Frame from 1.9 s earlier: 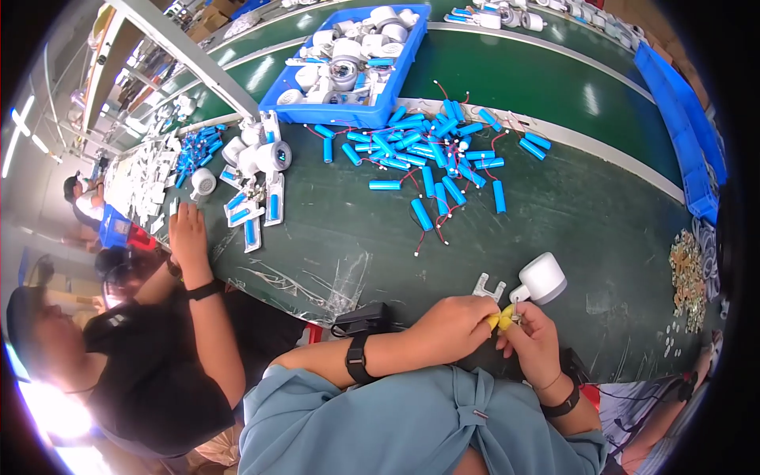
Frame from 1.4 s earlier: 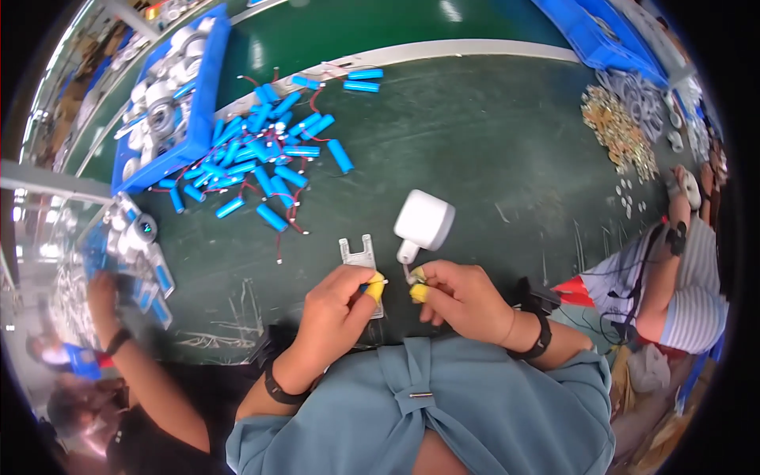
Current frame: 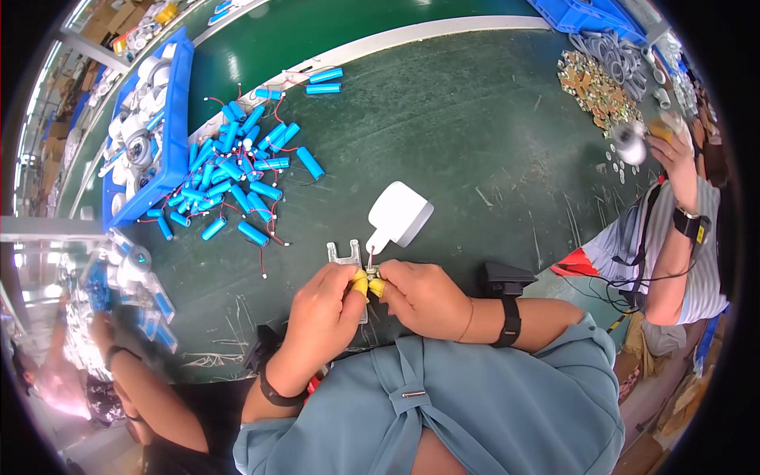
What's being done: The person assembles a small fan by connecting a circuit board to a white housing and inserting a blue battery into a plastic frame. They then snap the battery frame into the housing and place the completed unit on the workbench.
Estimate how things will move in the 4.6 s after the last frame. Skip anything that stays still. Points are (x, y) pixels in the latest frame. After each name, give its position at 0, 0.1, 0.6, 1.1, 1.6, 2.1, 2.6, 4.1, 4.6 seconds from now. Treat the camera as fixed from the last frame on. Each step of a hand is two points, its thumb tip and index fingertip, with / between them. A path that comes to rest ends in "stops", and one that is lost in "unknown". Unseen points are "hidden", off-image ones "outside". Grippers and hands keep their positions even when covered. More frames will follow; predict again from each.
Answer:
white fan head with wired circuit board: (400, 215) (400, 215) (395, 214) (389, 215) (383, 217) (390, 217) (379, 214) (376, 216) (372, 213)
white plastic frame with blue battery: (349, 275) (349, 276) (356, 285) (346, 281) (340, 284) (340, 282) (331, 277) stops
left hand: (355, 294)/(360, 279) (356, 294)/(360, 280) (356, 294)/(360, 281) (355, 282)/(355, 270) (348, 283)/(346, 271) (349, 287)/(345, 271) (337, 281)/(337, 260) (337, 280)/(335, 260) (340, 288)/(337, 266)
right hand: (384, 290)/(388, 287) (382, 289)/(388, 283) (380, 290)/(387, 284) (372, 292)/(382, 286) (375, 298)/(384, 289) (402, 283)/(414, 278) (388, 249)/(405, 187) (386, 251)/(401, 192) (383, 253)/(395, 191)

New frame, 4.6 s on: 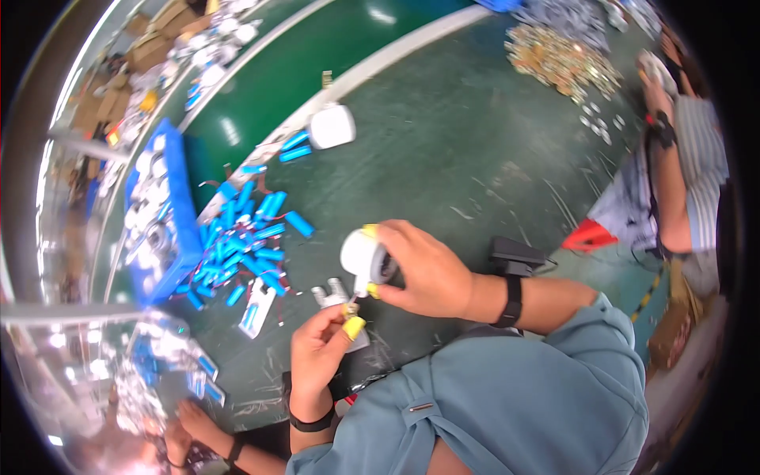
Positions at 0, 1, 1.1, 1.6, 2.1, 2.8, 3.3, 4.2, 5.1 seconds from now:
white fan head with wired circuit board: (331, 126) (331, 126) (331, 126) (345, 126) (407, 220) (392, 243) (390, 250) (391, 246) (381, 248)
white plastic frame with blue battery: (256, 309) (256, 309) (256, 309) (256, 309) (271, 312) (321, 369) (359, 345) (363, 321) (365, 351)
left hand: (352, 326)/(347, 306) (124, 267)/(124, 266) (122, 261)/(121, 258) (248, 329)/(236, 310) (260, 311)/(251, 294) (313, 369)/(323, 353) (353, 342)/(356, 333) (371, 335)/(368, 318) (369, 321)/(365, 310)
right hand: (381, 289)/(374, 233) (387, 285)/(372, 271) (383, 224)/(360, 207) (379, 100)/(373, 95) (400, 269)/(393, 273) (387, 313)/(386, 322) (390, 317)/(388, 327) (389, 315)/(389, 317) (379, 330)/(387, 317)

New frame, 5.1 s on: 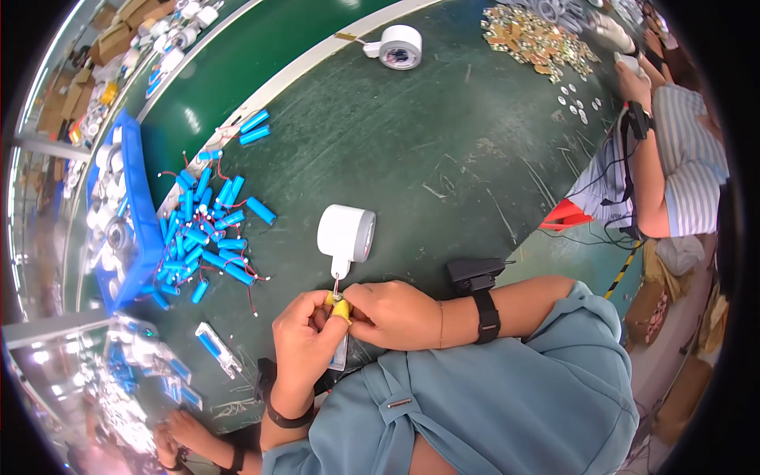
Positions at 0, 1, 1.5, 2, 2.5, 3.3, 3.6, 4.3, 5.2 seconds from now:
white fan head with wired circuit board: (346, 233) (338, 239) (358, 242) (448, 248) (407, 228) (336, 224) (339, 225) (204, 268) (204, 12)
white plastic frame with blue battery: (338, 344) (329, 335) (338, 318) (362, 309) (355, 312) (344, 316) (346, 316) (205, 312) (190, 31)
left hand: (340, 312)/(333, 300) (313, 308)/(318, 295) (341, 321)/(333, 304) (386, 344)/(368, 322) (372, 331)/(360, 305) (324, 305)/(330, 288) (327, 305)/(332, 290) (152, 282)/(177, 279) (167, 18)/(167, 16)
right hand: (350, 321)/(358, 307) (352, 275)/(363, 210) (370, 288)/(381, 214) (416, 296)/(434, 189) (389, 283)/(396, 188) (346, 260)/(351, 190) (349, 261)/(354, 190) (352, 285)/(331, 249) (345, 275)/(337, 263)

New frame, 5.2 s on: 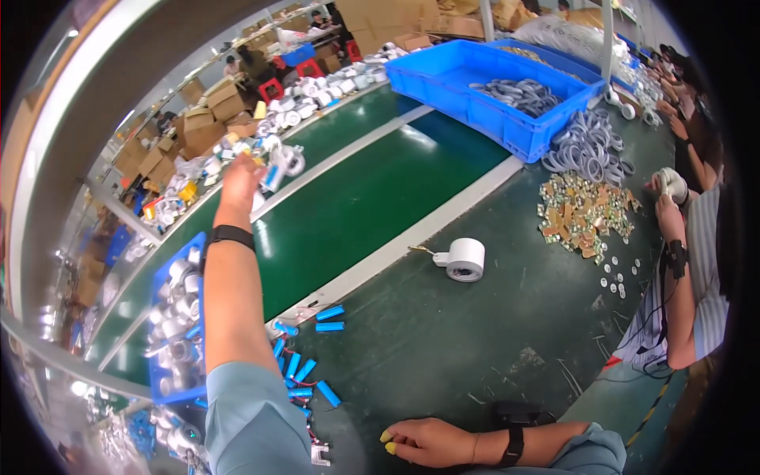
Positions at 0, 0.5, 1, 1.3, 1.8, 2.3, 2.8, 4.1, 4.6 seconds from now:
white fan head with wired circuit board: (287, 160) (339, 136) stops
white fan head with wired circuit board: (465, 259) (465, 259) (459, 246) (422, 308) (406, 399) (406, 399) (408, 401) (400, 402) (398, 405)
white plastic frame with blue battery: (273, 177) (318, 159) stops
white plastic frame with blue battery: (313, 451) (313, 451) (313, 451) (313, 451) (310, 446) (388, 474) (383, 473) (381, 464) (375, 465)
left hand: (253, 164)/(253, 158) (278, 419)/(286, 409) outside (306, 474)/(304, 461) (301, 443)/(302, 434) (380, 471)/(385, 462) (386, 469)/(390, 460) (387, 468)/(391, 458) (388, 460)/(390, 448)
right hand: (391, 448)/(385, 437) (400, 411)/(391, 392) (416, 262)/(414, 262) (434, 355)/(431, 344) (405, 453)/(401, 454) (412, 458)/(405, 462) (416, 461)/(408, 464) (408, 460)/(412, 458) (398, 467)/(407, 461)

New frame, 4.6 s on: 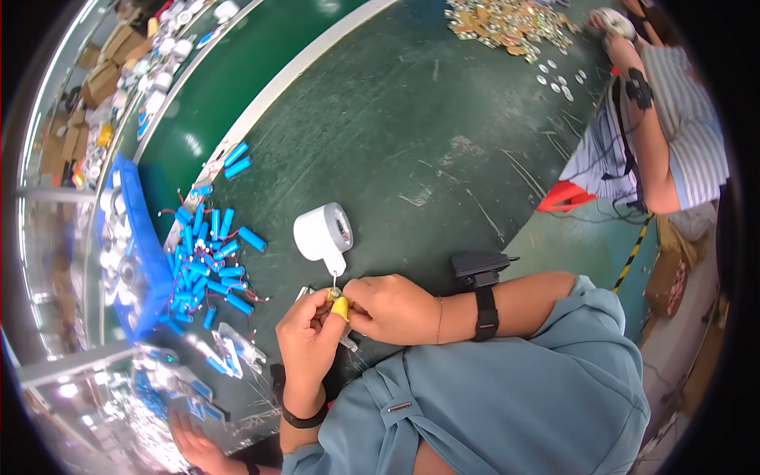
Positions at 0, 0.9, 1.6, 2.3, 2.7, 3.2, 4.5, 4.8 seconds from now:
white fan head with wired circuit board: (323, 232) (315, 248) (346, 267) (322, 252) (313, 252) (314, 252) (171, 62) hidden
white plastic frame with blue battery: (327, 317) (314, 330) (314, 318) (328, 325) (328, 329) (326, 328) (155, 92) (186, 79)
left hand: (338, 307)/(335, 291) (308, 320)/(305, 305) (338, 332)/(323, 315) (328, 320)/(324, 304) (317, 322)/(315, 305) (318, 322)/(314, 305) (148, 69)/(154, 67) (159, 73)/(159, 74)
right hand: (351, 313)/(358, 302) (356, 295)/(366, 292) (360, 286)/(319, 238) (333, 280)/(323, 216) (319, 280)/(318, 220) (320, 281)/(318, 222) (286, 273)/(281, 254) (285, 281)/(275, 262)

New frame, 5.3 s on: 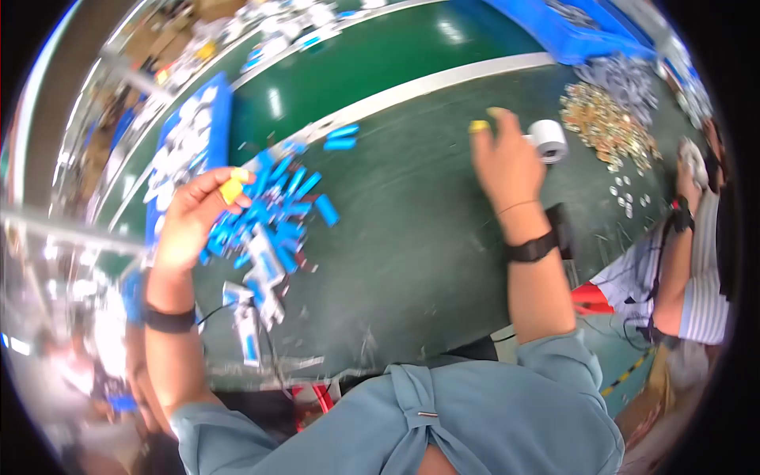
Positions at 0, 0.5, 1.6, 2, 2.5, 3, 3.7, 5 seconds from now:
white fan head with wired circuit board: (547, 141) (482, 157) (395, 229) (394, 231) (392, 231) (393, 231) (392, 238) (392, 244)
white plastic frame with blue battery: (239, 293) (239, 293) (239, 293) (239, 293) (239, 293) (237, 328) (373, 301) (350, 302)
left hand: (227, 190)/(241, 179) (211, 327)/(214, 315) (236, 328)/(242, 318) (238, 326)/(242, 316) (235, 328)/(240, 316) (224, 328)/(228, 317) (374, 314)/(381, 303) (377, 322)/(380, 311)
right hand: (480, 133)/(494, 119) (460, 190)/(458, 174) (411, 297)/(398, 289) (413, 301)/(398, 292) (408, 302)/(396, 299) (405, 306)/(394, 301) (404, 315)/(394, 313) (402, 322)/(402, 334)

